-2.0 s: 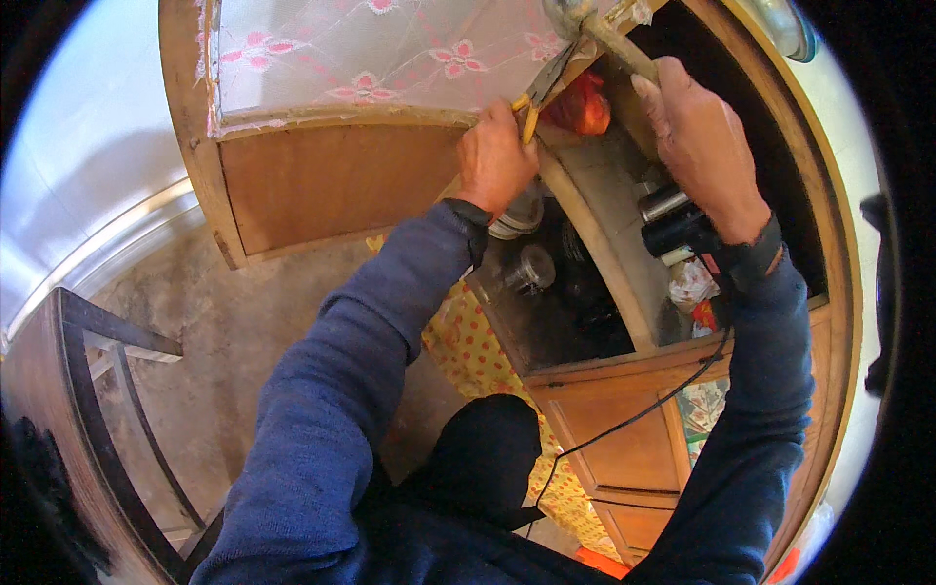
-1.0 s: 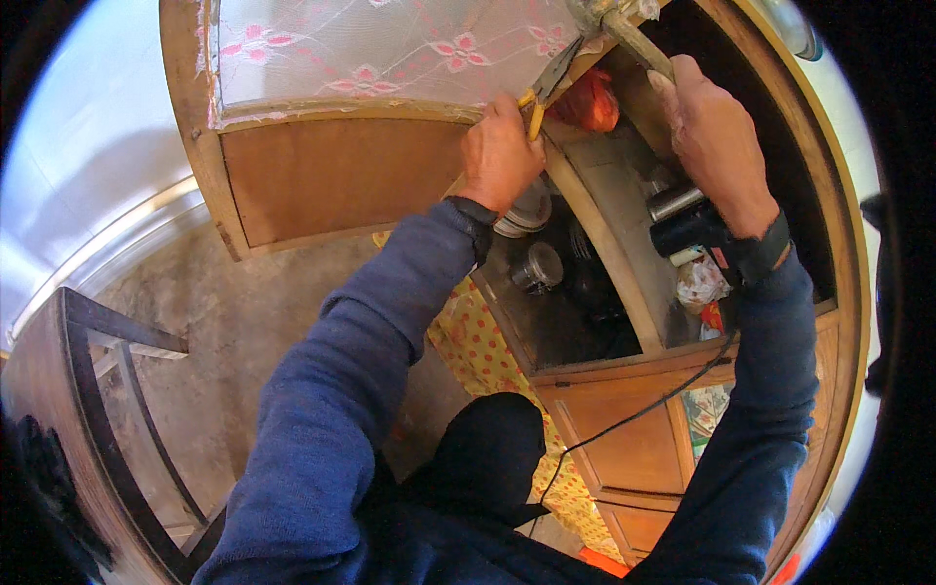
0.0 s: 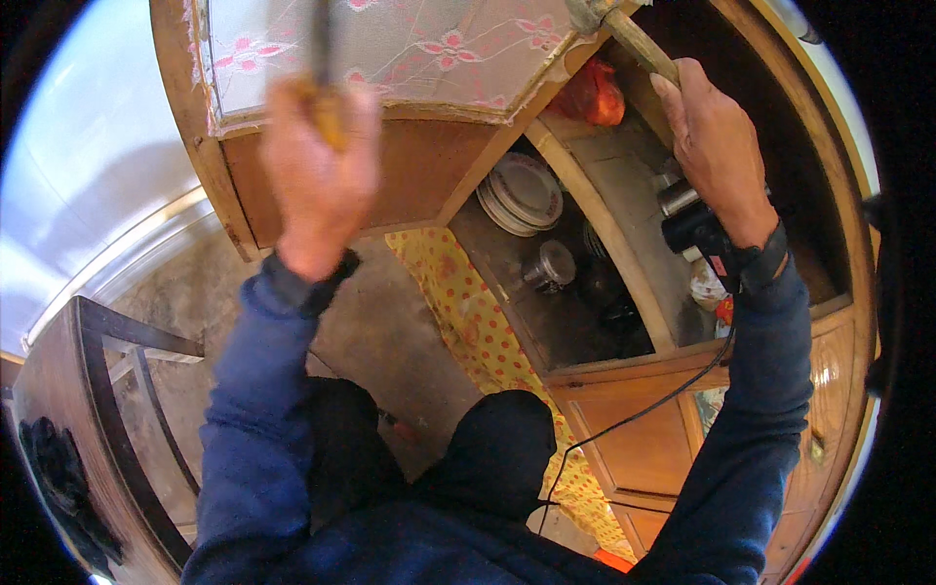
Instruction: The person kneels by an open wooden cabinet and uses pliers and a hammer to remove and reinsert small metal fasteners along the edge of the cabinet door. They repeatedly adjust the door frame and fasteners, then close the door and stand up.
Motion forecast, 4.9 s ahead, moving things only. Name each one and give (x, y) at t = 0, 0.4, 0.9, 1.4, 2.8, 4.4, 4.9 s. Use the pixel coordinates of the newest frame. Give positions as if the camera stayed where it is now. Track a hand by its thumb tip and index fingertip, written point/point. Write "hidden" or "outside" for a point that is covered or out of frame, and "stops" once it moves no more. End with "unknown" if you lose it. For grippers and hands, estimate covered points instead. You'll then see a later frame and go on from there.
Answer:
yellow-handled pliers: (323, 80) (133, 108) (191, 51) (173, 91) (175, 91) hidden (459, 359)
wooden-handled hammer: (641, 44) (630, 43) (644, 39) (619, 35) (609, 31) hidden (460, 413)
wooden cabinet door with floral mesh panel: (377, 102) (377, 102) (373, 71) (367, 91) (367, 92) (387, 213) (618, 233)
left hand: (360, 94)/(327, 95) (171, 97)/(161, 105) (217, 48)/(219, 58) (210, 92)/(199, 115) (210, 90)/(202, 109) (272, 364)/(261, 264) (471, 425)/(483, 372)
right hand: (654, 84)/(679, 86) (647, 79)/(672, 76) (667, 80)/(693, 80) (644, 71)/(672, 69) (648, 72)/(664, 61) (475, 406)/(480, 406) (471, 410)/(473, 412)

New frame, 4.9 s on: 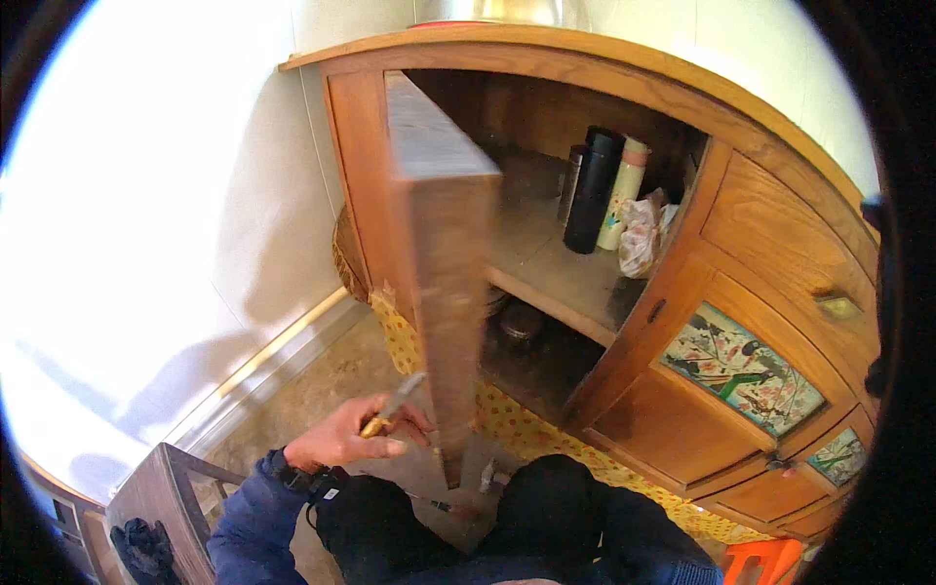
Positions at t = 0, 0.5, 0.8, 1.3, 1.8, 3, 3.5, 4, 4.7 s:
yellow-handled pliers: (385, 414) (470, 396) (444, 376) (422, 372) stops
wooden cabinet door with floral mesh panel: (439, 292) (515, 290) (520, 275) (522, 267) (530, 268) (531, 264) (544, 267) (545, 262) (610, 254)
left hand: (404, 454)/(415, 421) (479, 423)/(492, 415) (454, 389)/(470, 400) (431, 375)/(443, 382) (430, 374)/(445, 382) (421, 370)/(425, 388) stops
right hand: (521, 476)/(527, 477) (548, 478)/(548, 481) (567, 454)/(562, 457) (579, 391)/(578, 413) (581, 390)/(587, 402) (593, 356)/(581, 358) (545, 386)/(558, 398) (533, 394)/(549, 399) (527, 425)/(536, 424)

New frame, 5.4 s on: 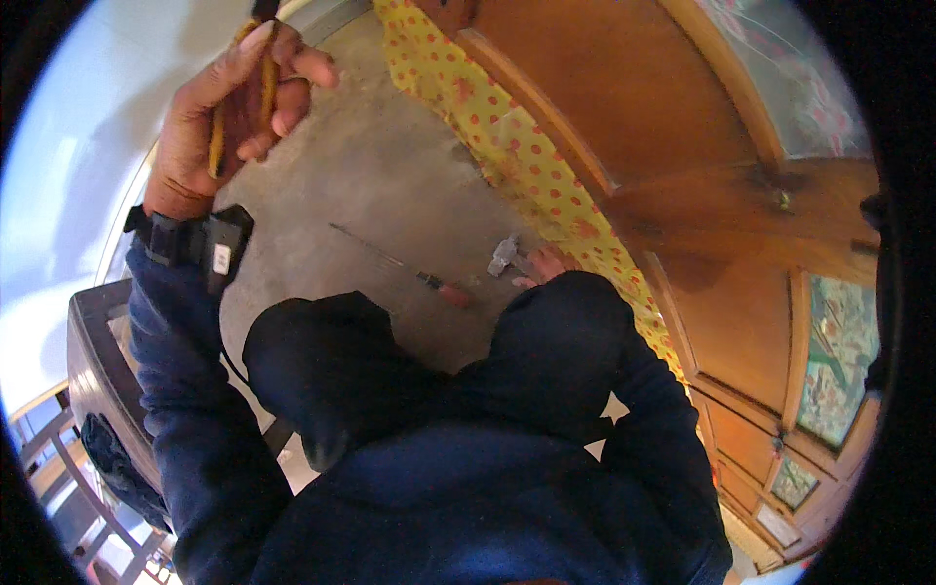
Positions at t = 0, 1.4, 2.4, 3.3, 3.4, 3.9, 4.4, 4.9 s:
yellow-handled pliers: (259, 26) hidden (299, 526) hidden hidden hidden hidden hidden
wooden-handled hammer: (524, 266) (527, 274) (674, 489) hidden hidden hidden hidden hidden
red-handled screwdriver: (418, 273) (410, 282) outside hidden hidden hidden hidden hidden
left hand: (250, 40)/(296, 64) (402, 292)/(399, 286) outside/(318, 562) unknown
right hand: (520, 279)/(529, 259) (545, 304)/(549, 299) (674, 531)/(674, 520) unknown

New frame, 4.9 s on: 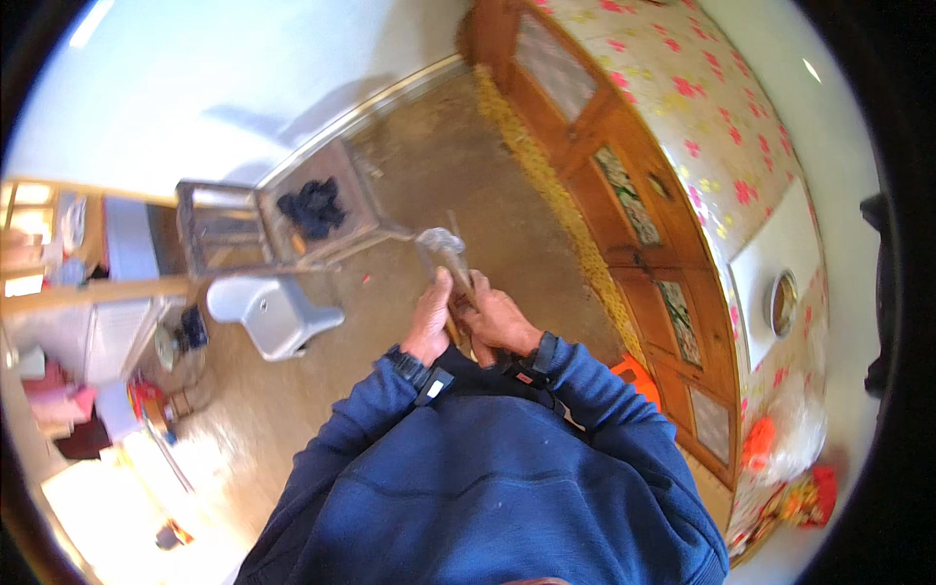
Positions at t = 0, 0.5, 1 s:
yellow-handled pliers: (452, 325) (400, 364) (335, 442)
wooden-handled hammer: (456, 272) (398, 341) (330, 424)
red-handled screwdriver: (468, 300) (407, 335) (336, 428)
left hand: (446, 275)/(465, 278) (402, 330)/(406, 335) (335, 421)/(338, 423)
right hand: (463, 308)/(474, 287) (393, 383)/(406, 357) (513, 411)/(511, 404)

